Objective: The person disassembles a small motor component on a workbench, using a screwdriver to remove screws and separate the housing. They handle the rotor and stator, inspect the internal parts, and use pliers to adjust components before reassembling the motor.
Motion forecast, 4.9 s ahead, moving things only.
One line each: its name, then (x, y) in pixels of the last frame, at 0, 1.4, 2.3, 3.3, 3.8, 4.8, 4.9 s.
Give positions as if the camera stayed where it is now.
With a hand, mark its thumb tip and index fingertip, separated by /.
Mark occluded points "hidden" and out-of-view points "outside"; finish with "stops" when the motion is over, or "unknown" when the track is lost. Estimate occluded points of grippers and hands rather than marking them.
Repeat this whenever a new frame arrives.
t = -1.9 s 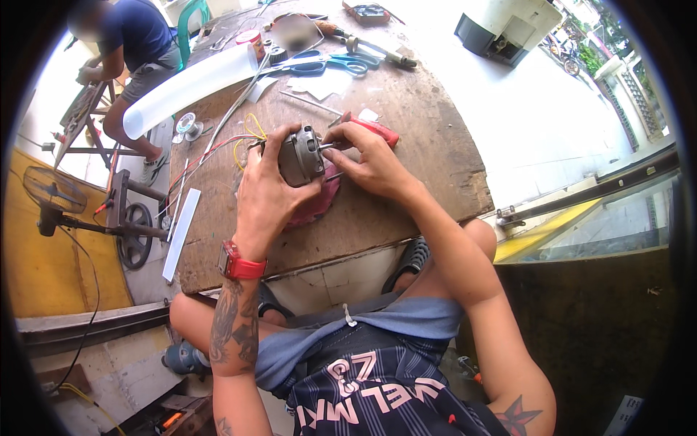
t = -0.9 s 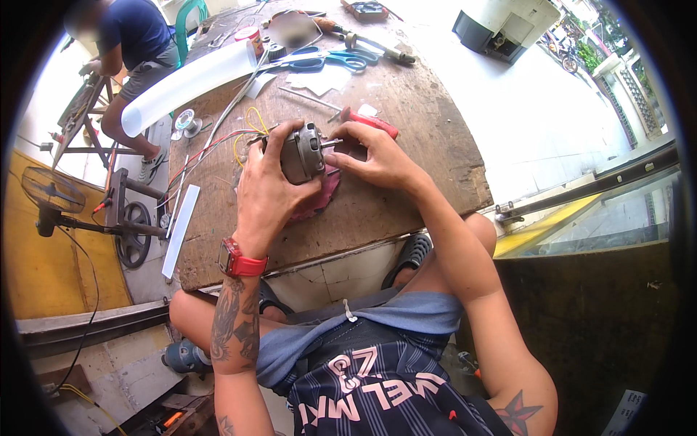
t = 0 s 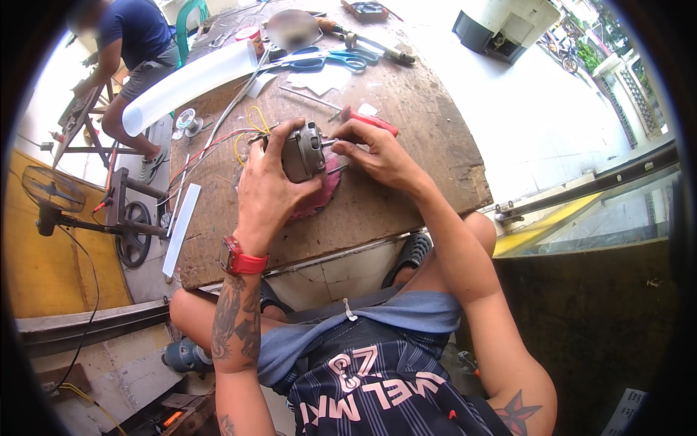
right hand: (333, 149)/(333, 139) (364, 117)/(337, 127) (336, 139)/(338, 141) (334, 142)/(337, 144) (337, 140)/(337, 143) (336, 135)/(342, 150) (339, 131)/(343, 143)

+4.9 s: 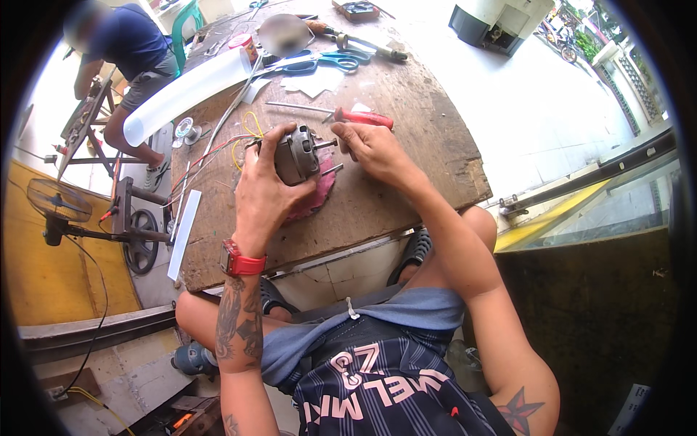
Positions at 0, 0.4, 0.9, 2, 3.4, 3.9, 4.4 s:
left hand: (309, 179)/(287, 128) (309, 179)/(287, 127) (310, 179)/(288, 128) (303, 188)/(270, 136) (310, 191)/(280, 143) (308, 192)/(277, 144) (304, 191)/(272, 145)
right hand: (333, 132)/(338, 144) (331, 137)/(335, 144) (329, 131)/(337, 149) (313, 157)/(312, 143) (328, 162)/(327, 151) (329, 163)/(325, 151) (319, 164)/(323, 152)

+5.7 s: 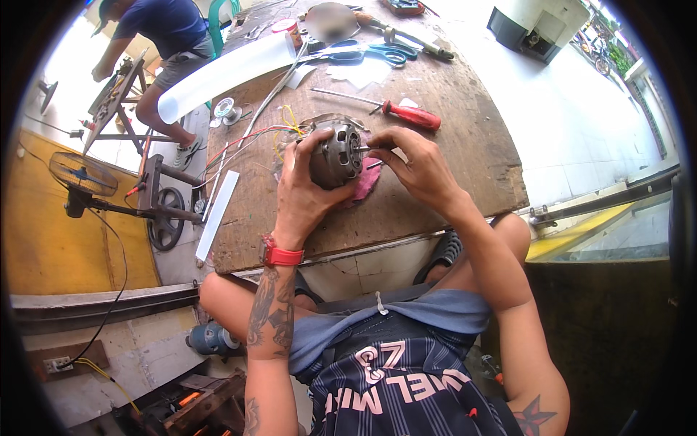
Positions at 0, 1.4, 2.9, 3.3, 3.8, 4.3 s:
left hand: (350, 182)/(324, 132) (350, 183)/(323, 132) (352, 185)/(325, 134) (356, 180)/(336, 130) stops
right hand: (375, 155)/(372, 141) (375, 154)/(375, 142) (368, 153)/(373, 151) (381, 156)/(377, 141) (370, 171)/(383, 153) (371, 177)/(386, 156)

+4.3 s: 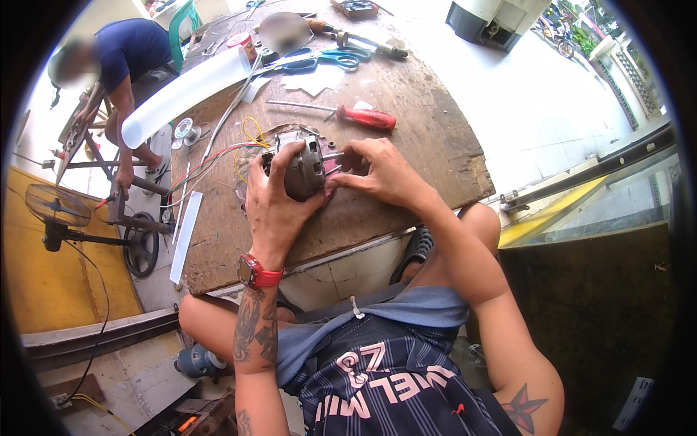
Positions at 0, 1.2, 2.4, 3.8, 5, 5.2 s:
motor stator with copper windings and wires: (284, 166) (283, 165) (278, 177) (263, 172) stops
grey metal motor end cap with rotor: (308, 167) (307, 168) (292, 159) (259, 162) stops
left hand: (320, 190)/(294, 143) (320, 190)/(298, 144) (314, 187)/(270, 139) (228, 189)/(206, 158) (209, 168)/(211, 166) (208, 160)/(208, 157)
right hand: (330, 184)/(344, 161) (332, 167)/(336, 150) (314, 150)/(315, 141) (310, 154)/(307, 106) (321, 83)/(322, 61) (297, 90)/(300, 65)

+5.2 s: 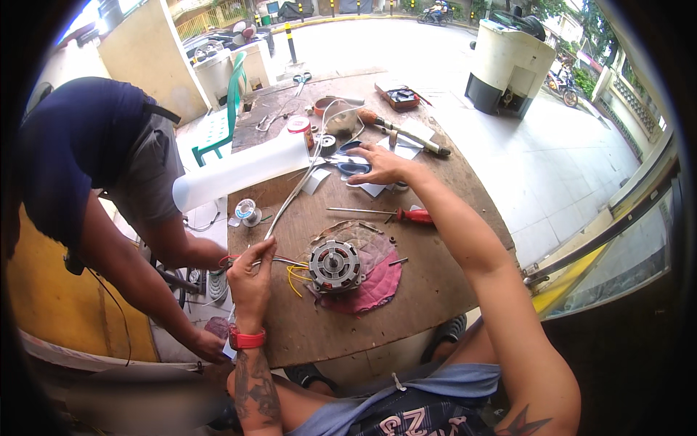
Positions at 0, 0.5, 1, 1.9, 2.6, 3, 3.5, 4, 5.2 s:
large blue-handled scissors: (346, 161) (349, 160) (349, 160) (365, 169) (430, 215) (410, 275) (367, 270) (335, 267) (356, 272)
long white wire sleeving: (294, 195) (294, 194) (294, 194) (293, 196) (356, 318) stops
left hand: (273, 247)/(272, 243) (272, 249)/(269, 244) (272, 248)/(269, 239) (278, 251)/(277, 242) (355, 289)/(322, 231) (364, 289)/(327, 235) (366, 274)/(323, 238) (367, 272)/(325, 237) (364, 283)/(333, 242)
right hand: (351, 182)/(351, 156) (371, 153)/(370, 149) (379, 169)/(383, 158) (349, 172)/(357, 155) (426, 216)/(417, 189) (400, 275)/(397, 262) (376, 271)/(379, 259) (373, 262)/(369, 255) (375, 245)/(368, 238)

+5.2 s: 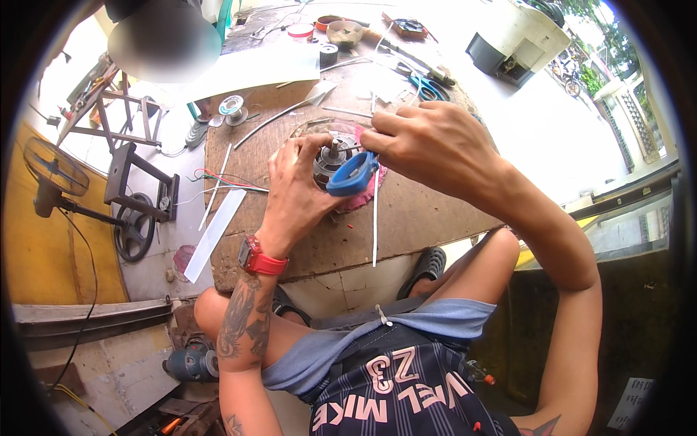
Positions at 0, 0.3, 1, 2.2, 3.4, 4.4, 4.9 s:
motor stator with copper windings and wires: (335, 167) (336, 167) (338, 172) (328, 173) (297, 140) (300, 135) (300, 135)
grey metal motor end cap with rotor: (338, 157) (338, 159) (339, 162) (330, 160) (403, 128) (361, 177) (357, 185)
large blue-handled scissors: (359, 167) (373, 177) (331, 122) (432, 121) stops
left hand: (360, 189)/(330, 138) (356, 190)/(332, 139) (356, 190)/(332, 137) (347, 197)/(302, 149) (321, 170)/(269, 109) (351, 193)/(344, 167) (357, 208)/(341, 171)
right hand: (383, 139)/(376, 132) (385, 144)/(376, 141) (368, 125)/(370, 119) (341, 157)/(333, 140) (437, 106)/(422, 109) (382, 212)/(367, 141) (387, 186)/(382, 155)

